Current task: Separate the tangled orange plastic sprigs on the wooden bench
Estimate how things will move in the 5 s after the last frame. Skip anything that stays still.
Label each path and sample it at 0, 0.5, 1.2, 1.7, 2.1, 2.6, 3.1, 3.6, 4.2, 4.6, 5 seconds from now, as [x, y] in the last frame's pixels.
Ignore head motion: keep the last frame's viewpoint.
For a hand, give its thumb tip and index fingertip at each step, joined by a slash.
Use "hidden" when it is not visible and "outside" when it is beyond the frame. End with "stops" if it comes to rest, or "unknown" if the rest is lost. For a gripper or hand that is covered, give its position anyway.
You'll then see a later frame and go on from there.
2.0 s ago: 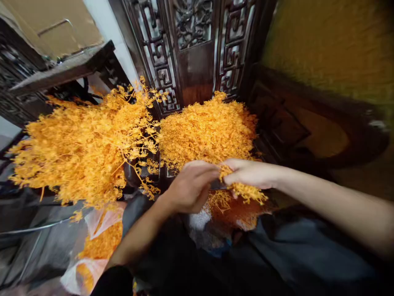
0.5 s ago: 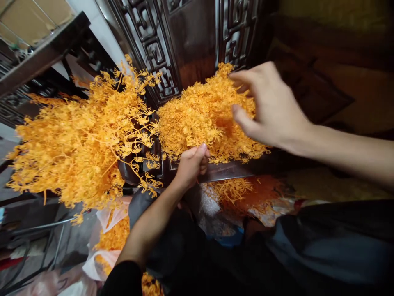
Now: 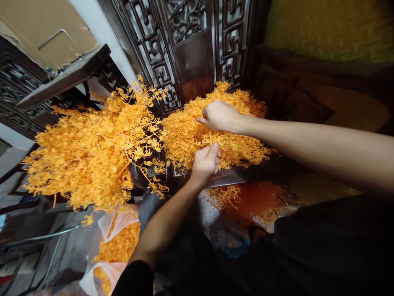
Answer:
orange plastic sprig: [209, 136] [206, 136] [199, 131] [193, 128] [200, 131] [199, 126] [199, 126] [199, 126] [196, 134] [201, 137] [198, 139]
left hand: [215, 136]/[215, 153] [206, 141]/[206, 156] [205, 133]/[205, 149] [195, 125]/[198, 139] [196, 136]/[198, 151] [190, 136]/[192, 148] [187, 135]/[190, 147] [188, 134]/[190, 147] [185, 134]/[188, 146] [188, 133]/[186, 146] [194, 135]/[183, 145]
right hand: [194, 120]/[204, 122] [190, 95]/[199, 103] [185, 133]/[194, 132] [178, 112]/[188, 112] [199, 84]/[202, 95] [204, 95]/[209, 94] [219, 107]/[211, 100] [216, 106]/[214, 96] [215, 141]/[216, 134] [217, 133]/[212, 132] [206, 137]/[212, 136]

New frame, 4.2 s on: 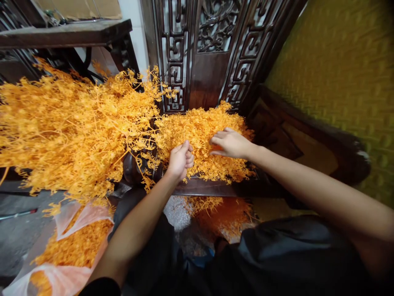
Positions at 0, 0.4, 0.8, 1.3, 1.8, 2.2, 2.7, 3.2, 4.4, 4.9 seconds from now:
orange plastic sprig: [199, 140] [204, 144] [203, 146] [203, 147] [205, 145] [202, 147] [197, 157] [174, 124] hidden [230, 124]
left hand: [192, 137]/[190, 150] [196, 137]/[190, 149] [203, 141]/[187, 147] [217, 151]/[207, 149] [204, 139]/[194, 149] [206, 145]/[195, 146] [212, 154]/[199, 154] [190, 132]/[188, 137] unknown
right hand: [212, 151]/[214, 146] [216, 145]/[212, 142] [211, 146]/[215, 146] [208, 147]/[215, 151] [219, 134]/[226, 135] [217, 138]/[223, 139] [207, 164]/[208, 167] [212, 191]/[213, 191] [220, 132]/[217, 129] [229, 174]/[230, 167]

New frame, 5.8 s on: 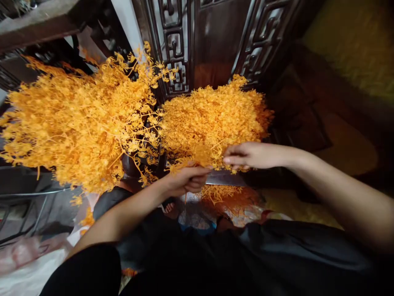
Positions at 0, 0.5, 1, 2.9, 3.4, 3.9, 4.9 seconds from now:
orange plastic sprig: [209, 158] [200, 146] [204, 158] [214, 203] [214, 201] [209, 190] [199, 166]
left hand: [216, 168]/[195, 179] [201, 155]/[188, 168] [210, 165]/[195, 176] [219, 214]/[197, 205] [213, 215]/[196, 204] [215, 202]/[195, 196] [203, 166]/[198, 179]
right hand: [222, 167]/[225, 167] [212, 120]/[212, 132] [206, 140]/[208, 150] [191, 181]/[205, 181] [200, 181]/[192, 178] [200, 184]/[209, 182] [193, 165]/[197, 159]

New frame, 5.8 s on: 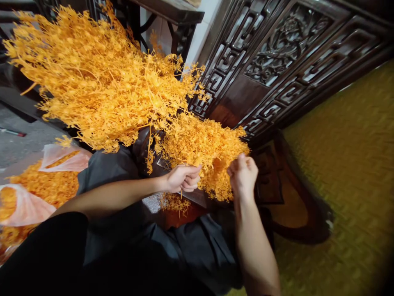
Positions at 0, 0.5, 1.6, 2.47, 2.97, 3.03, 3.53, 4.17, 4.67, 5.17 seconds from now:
left hand: [201, 167]/[185, 177] [208, 176]/[190, 180] [205, 174]/[191, 176] [199, 160]/[187, 168] [204, 168]/[188, 176] [205, 168]/[188, 175] [204, 171]/[186, 177] [208, 173]/[190, 179] [203, 175]/[187, 179] [195, 185]/[186, 181]
right hand: [239, 157]/[238, 167] [214, 171]/[213, 158] [233, 154]/[236, 164] [223, 164]/[228, 166] [235, 155]/[229, 163] [234, 156]/[227, 164] [235, 155]/[228, 160] [212, 163]/[209, 172] [242, 159]/[243, 154] [243, 128]/[241, 131]

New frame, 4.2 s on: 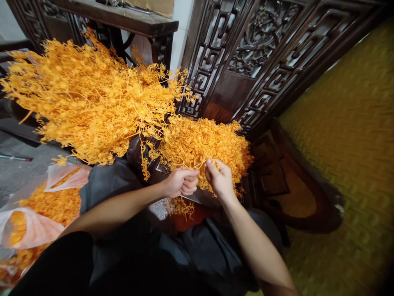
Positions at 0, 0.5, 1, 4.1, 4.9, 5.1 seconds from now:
orange plastic sprig: hidden hidden hidden [128, 103] [158, 48] [182, 31]
left hand: [202, 171]/[186, 180] [195, 175]/[182, 180] [187, 185]/[180, 183] [99, 115]/[100, 107] [132, 118]/[122, 79] [136, 113]/[132, 76]
right hand: [205, 162]/[204, 171] [236, 153]/[238, 148] [233, 122]/[233, 126] [140, 109]/[143, 115] [171, 35]/[171, 32] [199, 19]/[200, 16]

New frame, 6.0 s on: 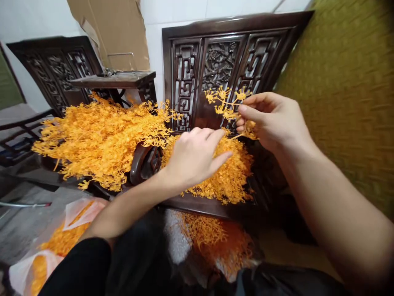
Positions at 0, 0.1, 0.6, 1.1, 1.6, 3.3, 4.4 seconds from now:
orange plastic sprig: [231, 109] [241, 110] [212, 142] [217, 175] [226, 184] [235, 151] [242, 149]
left hand: [231, 151]/[228, 135] [236, 146]/[234, 123] [213, 163]/[210, 134] [209, 156]/[202, 138] [208, 161]/[207, 144] [192, 151]/[188, 149] [201, 152]/[202, 147]
right hand: [238, 109]/[245, 106] [248, 110]/[252, 105] [224, 145]/[223, 124] [210, 158]/[209, 162] [207, 168]/[222, 179] [250, 152]/[250, 150] [256, 150]/[255, 150]

